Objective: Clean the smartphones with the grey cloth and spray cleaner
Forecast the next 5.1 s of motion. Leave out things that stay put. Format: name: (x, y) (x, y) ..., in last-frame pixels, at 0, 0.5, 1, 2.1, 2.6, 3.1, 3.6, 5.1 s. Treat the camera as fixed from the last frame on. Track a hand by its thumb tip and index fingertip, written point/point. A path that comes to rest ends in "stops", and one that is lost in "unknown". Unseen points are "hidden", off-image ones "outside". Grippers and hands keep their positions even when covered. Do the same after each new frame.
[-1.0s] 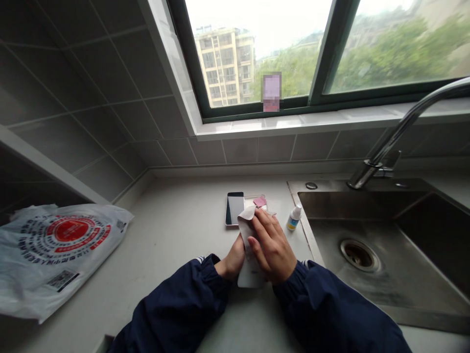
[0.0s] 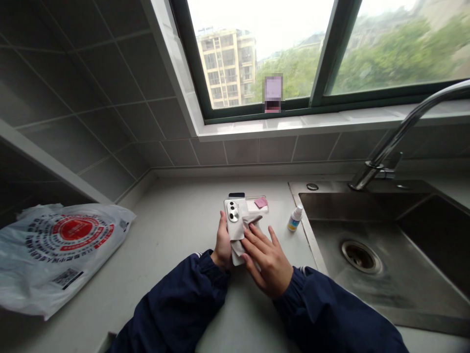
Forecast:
white smartphone with oval camera: (236, 227) (230, 225) (236, 226) (232, 228) (235, 228) (233, 225) (236, 227) (248, 215)
grey cleaning cloth: (243, 237) (242, 238) (242, 241) (243, 238) (244, 236) (247, 234) (247, 235) (261, 270)
left hand: (225, 211)/(253, 212) (216, 213)/(242, 211) (223, 216)/(248, 216) (220, 215)/(246, 213) (223, 213)/(248, 214) (222, 212)/(248, 212) (225, 212)/(250, 211) (231, 208)/(242, 204)
right hand: (247, 254)/(239, 240) (242, 261)/(233, 244) (240, 262)/(232, 251) (243, 257)/(237, 246) (245, 256)/(238, 247) (246, 253)/(241, 247) (243, 258)/(236, 242) (255, 237)/(253, 245)

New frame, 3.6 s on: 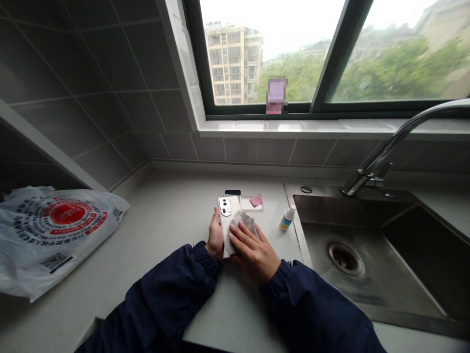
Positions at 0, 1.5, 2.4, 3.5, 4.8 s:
white smartphone with oval camera: (230, 223) (242, 210) (248, 207) (249, 207) (243, 209)
pink-edged smartphone: (233, 193) (233, 193) (231, 204) stops
grey cleaning cloth: (240, 230) (252, 265) (257, 260) (256, 247) (253, 257)
left hand: (220, 207)/(244, 208) (227, 204)/(238, 201) (225, 206)/(220, 198) (225, 208)/(216, 197) (228, 212)/(234, 199)
right hand: (235, 252)/(229, 236) (248, 232)/(245, 240) (254, 225)/(252, 234) (251, 222)/(252, 227) (276, 236)/(268, 225)

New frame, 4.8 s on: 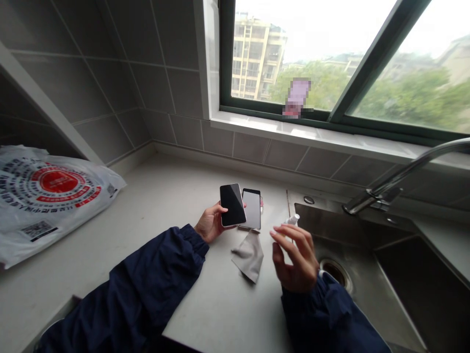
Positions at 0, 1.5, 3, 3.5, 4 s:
pink-edged smartphone: (233, 205) (242, 217) (247, 222) (248, 228) (242, 216)
small spray cleaner bottle: (291, 225) hidden (272, 242) (280, 243) hidden
left hand: (228, 210)/(236, 197) (233, 209)/(253, 213) (240, 217)/(251, 208) (243, 220)/(257, 215) (233, 208)/(251, 211)

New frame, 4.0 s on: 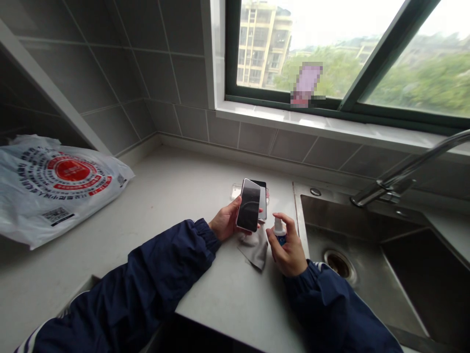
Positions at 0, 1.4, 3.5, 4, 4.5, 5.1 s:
left hand: (240, 197)/(258, 201) (231, 193)/(249, 197) stops

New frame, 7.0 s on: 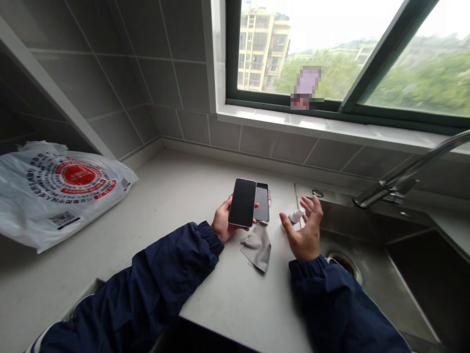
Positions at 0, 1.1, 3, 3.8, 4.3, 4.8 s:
pink-edged smartphone: (242, 203) (242, 201) (244, 204) (252, 209) (246, 217) (244, 212)
grey cleaning cloth: (256, 247) (256, 238) (237, 211) (244, 211) (249, 197) (251, 198)
right hand: (282, 215)/(314, 195) (258, 253)/(257, 255) (242, 230)/(238, 224) (240, 236)/(238, 210) (241, 207)/(243, 188) (239, 211)/(245, 192)

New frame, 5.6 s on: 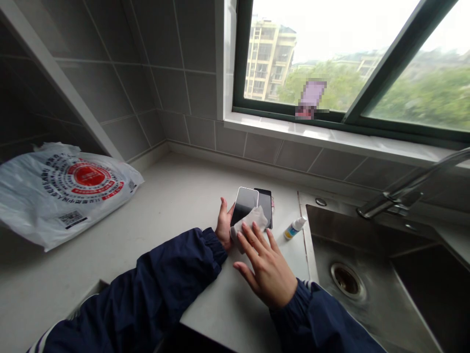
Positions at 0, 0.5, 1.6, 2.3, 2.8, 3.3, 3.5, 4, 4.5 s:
pink-edged smartphone: (245, 211) (248, 211) (246, 217) (244, 208) (246, 209) (247, 207) (246, 209) (245, 208) (253, 219)
grey cleaning cloth: (250, 224) (250, 216) (254, 204) (247, 220) (246, 203) (245, 212) (249, 224) (248, 222) (262, 217)
left hand: (226, 198)/(251, 198) (229, 199)/(262, 207) (233, 200)/(255, 198) (224, 197)/(252, 200) (228, 199)/(251, 195) (228, 198)/(256, 197) (227, 198)/(250, 196) (228, 197)/(250, 196) (247, 209)/(266, 211)
right hand: (237, 262)/(238, 231) (235, 248)/(235, 218) (240, 217)/(247, 196) (231, 255)/(230, 227) (238, 215)/(236, 197) (237, 230)/(240, 208) (242, 243)/(241, 221) (247, 239)/(247, 216) (254, 231)/(270, 209)

